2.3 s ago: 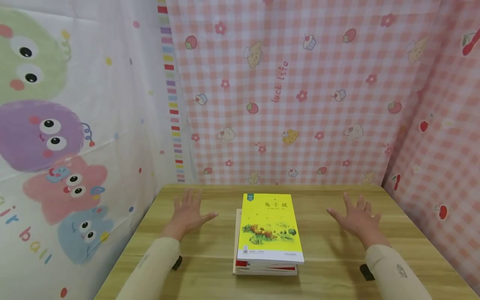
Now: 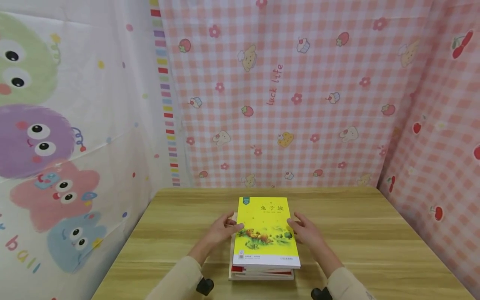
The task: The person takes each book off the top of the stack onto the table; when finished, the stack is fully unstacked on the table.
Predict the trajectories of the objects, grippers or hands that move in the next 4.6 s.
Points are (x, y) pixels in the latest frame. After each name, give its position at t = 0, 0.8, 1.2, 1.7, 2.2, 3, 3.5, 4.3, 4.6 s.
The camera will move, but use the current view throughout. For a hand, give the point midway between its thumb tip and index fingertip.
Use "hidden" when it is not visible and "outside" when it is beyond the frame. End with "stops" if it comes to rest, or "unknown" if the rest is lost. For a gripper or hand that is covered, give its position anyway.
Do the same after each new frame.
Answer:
yellow book: (265, 230) (260, 228) (256, 229) (253, 227) (229, 204) (207, 207) (211, 210) stops
left hand: (238, 214) (240, 218) (235, 223) (231, 219) (207, 203) (190, 204) (193, 203) (229, 215) (238, 227)
right hand: (289, 212) (284, 216) (286, 221) stops

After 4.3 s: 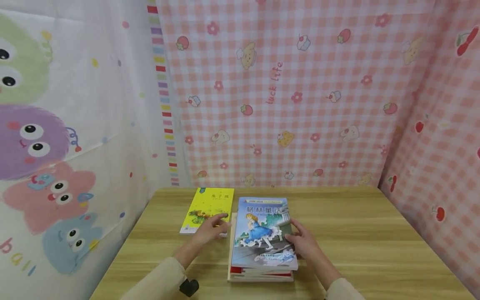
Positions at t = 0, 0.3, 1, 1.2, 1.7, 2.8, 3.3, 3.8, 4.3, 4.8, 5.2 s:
blue fairy-tale book with girl on cover: (264, 232) (264, 232) (261, 231) (261, 229) (253, 226) (213, 209) (170, 203) (162, 207) (164, 213) stops
left hand: (228, 215) (238, 228) (236, 229) (236, 228) (227, 223) (192, 212) (153, 204) (145, 202) (151, 200) (182, 198) (215, 206)

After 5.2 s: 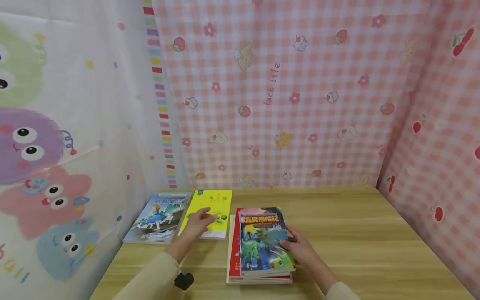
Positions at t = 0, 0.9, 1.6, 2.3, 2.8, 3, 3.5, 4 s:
dark green adventure comic book: (264, 240) (259, 240) (249, 239) (246, 239) (222, 236) (215, 236) (194, 251) (196, 271)
left hand: (214, 209) (242, 232) (231, 230) (226, 227) (205, 225) (197, 225) (178, 239) (179, 259)

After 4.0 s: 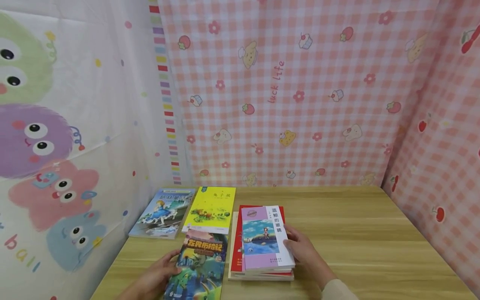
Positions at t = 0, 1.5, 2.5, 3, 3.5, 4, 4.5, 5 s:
pink book with blue whale cover: (265, 238) (265, 238) (261, 236) (256, 234) (251, 230) (242, 226) (225, 226) (206, 229)
left hand: (183, 255) (218, 224) (240, 229) (237, 227) (229, 219) (222, 214) (208, 214) (190, 217)

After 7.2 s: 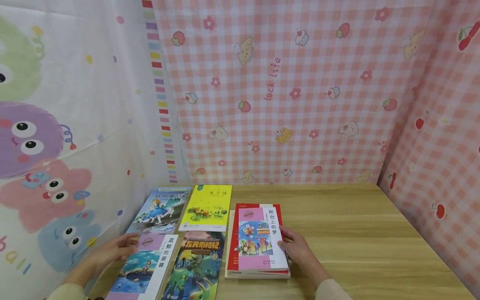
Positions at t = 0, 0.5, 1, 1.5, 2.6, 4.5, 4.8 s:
pink book with colorful city cover: (260, 237) (260, 237) (259, 236) (258, 237) (270, 243) (298, 203) (296, 202)
left hand: (144, 236) (171, 223) (206, 212) (231, 225) (236, 233) stops
right hand: (276, 230) (277, 230) (274, 230) (273, 232) (289, 237) (314, 201) (313, 197)

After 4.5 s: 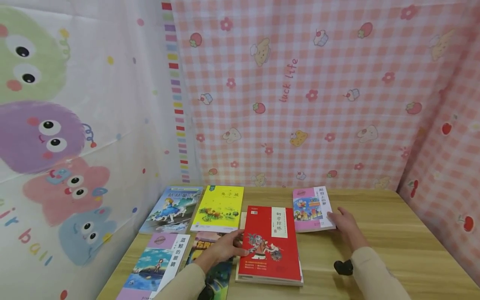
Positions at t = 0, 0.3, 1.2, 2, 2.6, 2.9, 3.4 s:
red book: (270, 242) (270, 242) (270, 242) (282, 245) (284, 246) (289, 241) (295, 230)
left hand: (247, 237) (246, 237) (247, 236) (250, 241) (252, 242) stops
right hand: (328, 207) (328, 203) (295, 222) (298, 238) (303, 241) (307, 234) (314, 225)

